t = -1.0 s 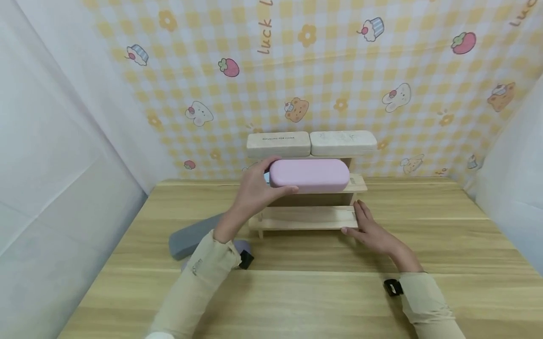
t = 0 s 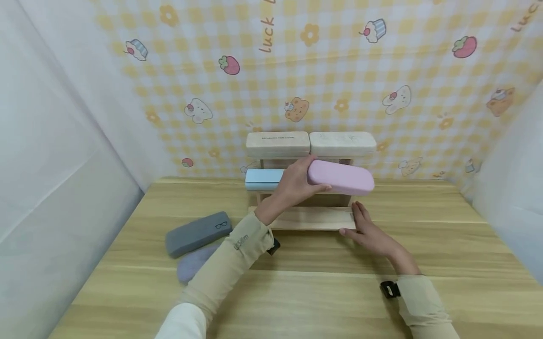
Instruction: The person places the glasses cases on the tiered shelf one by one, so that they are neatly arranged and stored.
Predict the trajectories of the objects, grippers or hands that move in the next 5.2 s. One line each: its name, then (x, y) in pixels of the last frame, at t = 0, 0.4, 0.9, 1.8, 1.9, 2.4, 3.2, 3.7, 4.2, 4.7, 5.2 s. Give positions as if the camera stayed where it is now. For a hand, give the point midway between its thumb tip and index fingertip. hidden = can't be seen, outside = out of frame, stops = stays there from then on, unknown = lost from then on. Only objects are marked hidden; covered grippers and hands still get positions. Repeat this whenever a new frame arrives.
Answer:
left hand: (323, 175) (326, 173) (327, 176) (325, 175) (324, 175) (325, 176) (320, 176) (265, 193) (183, 219) (156, 234) (165, 244)

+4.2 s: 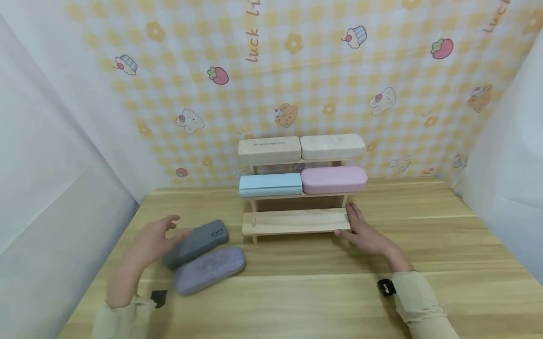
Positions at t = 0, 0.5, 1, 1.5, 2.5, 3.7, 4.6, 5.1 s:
dark gray glasses case: (196, 243) (196, 243) (196, 243) (193, 245) (190, 237) (228, 224) (272, 217) (272, 219)
left hand: (178, 229) (152, 246) (161, 255) (165, 256) (165, 246) (203, 230) (247, 219) (248, 220)

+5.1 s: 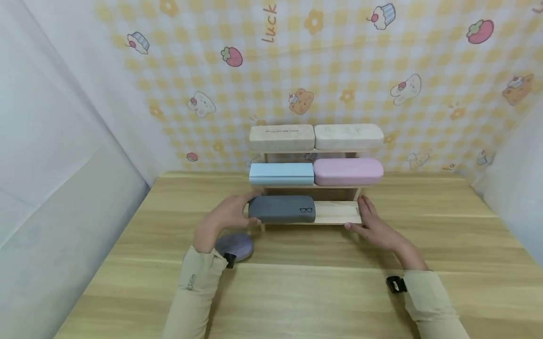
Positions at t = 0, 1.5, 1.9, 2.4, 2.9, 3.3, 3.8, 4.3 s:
purple glasses case: (232, 247) (232, 247) (232, 247) (232, 247) (232, 247) (232, 247) (212, 257) (221, 253)
left hand: (257, 208) (257, 208) (257, 207) (254, 208) (209, 230) (192, 251) (195, 266) (201, 260)

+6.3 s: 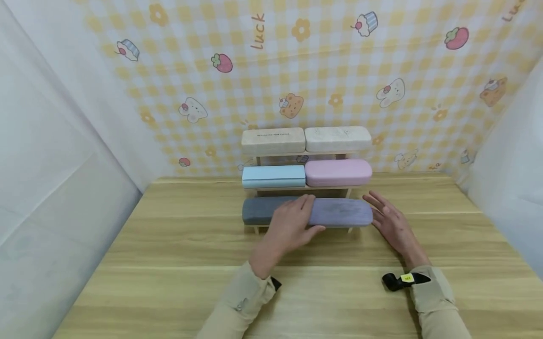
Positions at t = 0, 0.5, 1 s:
left hand: (316, 213) (324, 210) (325, 208)
right hand: (375, 200) (365, 207) (366, 209)

